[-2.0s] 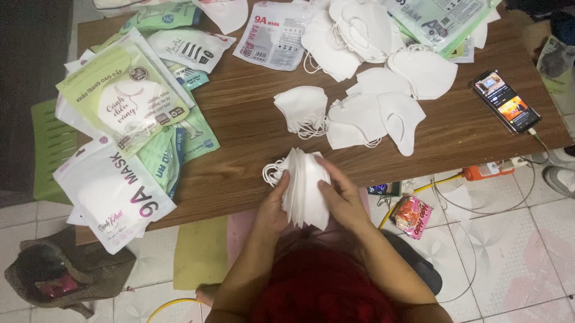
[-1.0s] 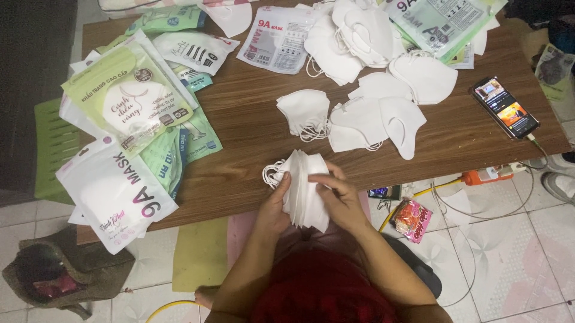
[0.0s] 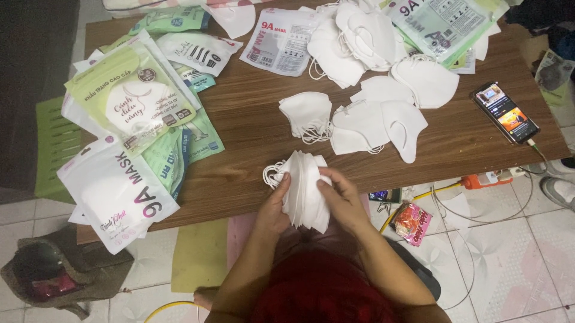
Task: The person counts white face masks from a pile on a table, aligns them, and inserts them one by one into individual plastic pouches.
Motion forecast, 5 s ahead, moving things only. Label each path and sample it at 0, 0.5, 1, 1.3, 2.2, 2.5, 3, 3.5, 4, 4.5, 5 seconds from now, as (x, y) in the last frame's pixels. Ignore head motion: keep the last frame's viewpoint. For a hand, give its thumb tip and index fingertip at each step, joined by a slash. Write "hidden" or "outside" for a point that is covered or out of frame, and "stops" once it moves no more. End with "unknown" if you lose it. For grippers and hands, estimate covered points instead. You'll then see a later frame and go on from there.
stack of white face masks: (305, 190) (304, 191) (304, 192) (304, 192) (300, 190) (301, 187) (315, 166) (317, 161) (326, 161) stops
clear pouch with red 9A MASK print: (279, 42) (279, 42) (279, 42) (279, 42) (279, 42) (279, 42) (279, 42) (280, 34) (265, 147) (269, 167) (267, 170)
left hand: (292, 174)/(302, 170) (295, 175)/(301, 170) (295, 176)/(300, 172) (293, 178)/(299, 174) (288, 176)/(290, 172) (291, 178)/(282, 169) (284, 105)/(273, 90) (279, 72)/(286, 73) (230, 134)/(230, 135) (298, 159)/(282, 146) (301, 157)/(298, 158)
right hand: (320, 183)/(316, 171) (311, 190)/(311, 174) (319, 182)/(313, 172) (319, 183)/(317, 166) (315, 186)/(308, 171) (303, 186)/(314, 157) (324, 164)/(335, 146) (327, 158)/(337, 141) (327, 158)/(336, 143) (330, 161)/(340, 145) (331, 162)/(339, 146)

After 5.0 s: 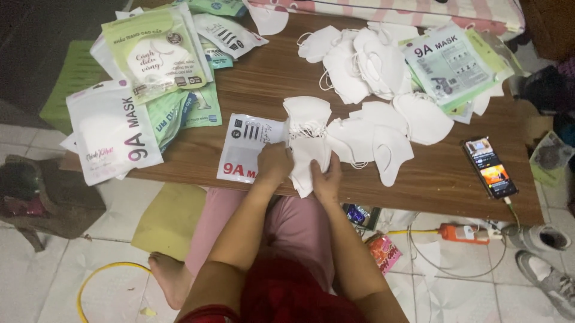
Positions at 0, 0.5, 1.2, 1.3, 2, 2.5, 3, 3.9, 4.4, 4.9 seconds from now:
stack of white face masks: (308, 157) (313, 159) (328, 154) (328, 154) (328, 153) (322, 172) (331, 175) stops
clear pouch with red 9A MASK print: (252, 150) (251, 157) (256, 155) (256, 155) (261, 153) (252, 153) (275, 160) (258, 171) (251, 164) (272, 167)
left hand: (288, 150)/(285, 152) (273, 155)/(270, 154) (291, 166)/(280, 156) (290, 163)/(282, 155) (292, 165)/(288, 159) (281, 167)/(280, 161) (285, 187)/(284, 177) (279, 193)/(285, 182) (273, 191)/(276, 180) (240, 172)/(238, 172)
right hand: (313, 160)/(324, 147) (323, 160)/(332, 150) (339, 157)/(343, 143) (341, 158)/(345, 144) (338, 158)/(344, 146) (332, 172)/(344, 161) (287, 189)/(297, 166) (289, 190)/(286, 184) (279, 189)/(276, 190) (295, 193)/(294, 196)

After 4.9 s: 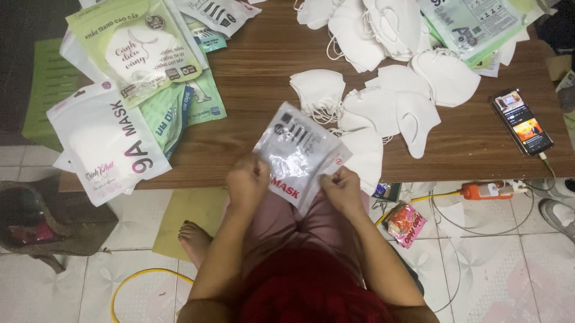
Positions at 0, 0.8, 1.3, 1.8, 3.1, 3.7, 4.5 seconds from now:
stack of white face masks: (361, 154) (361, 154) (361, 154) (361, 154) (323, 167) (312, 154) (316, 153)
clear pouch with red 9A MASK print: (299, 157) (279, 162) (287, 163) (293, 161) (281, 133) (277, 145) (309, 147)
left hand: (260, 165)/(259, 166) (262, 171)/(260, 179) (301, 190)/(299, 192) (260, 179)/(254, 164) (289, 160)/(289, 149) (319, 172)/(320, 157) (331, 190)/(331, 187)
right hand: (322, 180)/(322, 182) (319, 187)/(319, 184) (313, 177)/(330, 168) (320, 176)/(321, 166) (327, 172)/(337, 159) (303, 176)/(305, 164) (307, 180)/(305, 176)

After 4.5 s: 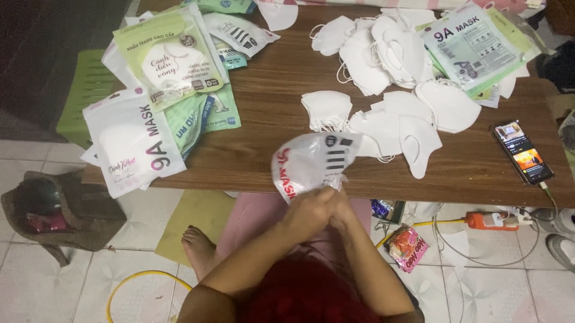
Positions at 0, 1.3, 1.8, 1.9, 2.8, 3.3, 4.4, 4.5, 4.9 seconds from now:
stack of white face masks: (322, 170) (318, 180) (333, 175) (328, 182) (310, 232) (313, 229) hidden hidden hidden
clear pouch with red 9A MASK print: (314, 164) (310, 152) (323, 163) (318, 172) (307, 218) (314, 217) (268, 122) stops
left hand: (333, 205)/(333, 203) (319, 195)/(327, 182) (334, 231)/(338, 215) (339, 240)/(342, 223) (315, 232)/(304, 227) (309, 221)/(301, 218) (300, 118)/(278, 97) (299, 120)/(279, 101) (293, 163)/(272, 126)
right hand: (311, 196)/(309, 192) (321, 204)/(324, 203) (319, 209)/(322, 203) (315, 213)/(319, 205) (332, 232)/(335, 211) (361, 187)/(363, 187) (344, 174)/(342, 169) (338, 172)/(338, 170) (328, 105)/(345, 86)

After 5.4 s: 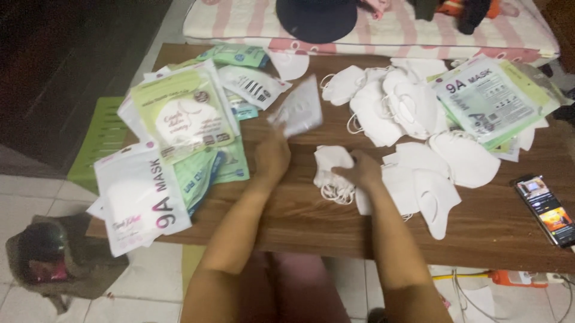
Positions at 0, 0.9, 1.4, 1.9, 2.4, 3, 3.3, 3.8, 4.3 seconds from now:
clear pouch with red 9A MASK print: (297, 108) (268, 68) stops
stack of small white masks: (334, 170) (309, 190) (322, 160) (278, 147) stops
loose spread of white masks: (411, 184) (411, 184) (411, 184) (390, 182) (368, 179) (343, 178) (343, 180) (340, 207) (336, 215)
stack of white face masks: (465, 159) (465, 159) (465, 159) (465, 159) (459, 150) (401, 214) stops
large heap of white masks: (394, 103) (394, 103) (394, 103) (394, 103) (394, 103) (392, 101) (376, 101) (347, 139) (350, 133)
folded white mask with ear cutout: (436, 203) (436, 203) (436, 203) (420, 194) (379, 192) stops
left hand: (285, 136)/(281, 125) (305, 189)/(290, 171) (304, 199)/(296, 179) (348, 199)/(348, 178) (356, 197)/(331, 168) (353, 199)/(331, 167) (353, 196)/(330, 166) (352, 198)/(322, 166) (349, 200)/(326, 164)
right hand: (334, 169)/(347, 159) (313, 187)/(321, 173) (325, 159)/(345, 136) (400, 186)/(425, 178) (453, 150)/(474, 152) (431, 91)/(432, 89) (392, 82)/(410, 79) (365, 116)/(365, 109) (412, 99)/(421, 80)

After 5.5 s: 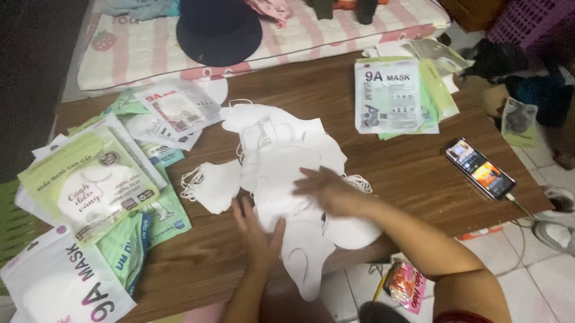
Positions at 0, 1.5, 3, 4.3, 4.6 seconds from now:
folded white mask with ear cutout: (305, 256) (305, 256) (298, 262) (268, 271) (268, 268)
left hand: (282, 218)/(243, 197) (279, 224)/(242, 207) (270, 280)/(249, 255) (240, 269)/(247, 259) (239, 262)/(242, 258)
right hand: (323, 201)/(294, 197) (390, 177)/(403, 167) (311, 253)/(309, 248) (285, 247)/(282, 243) (289, 252)/(285, 246)

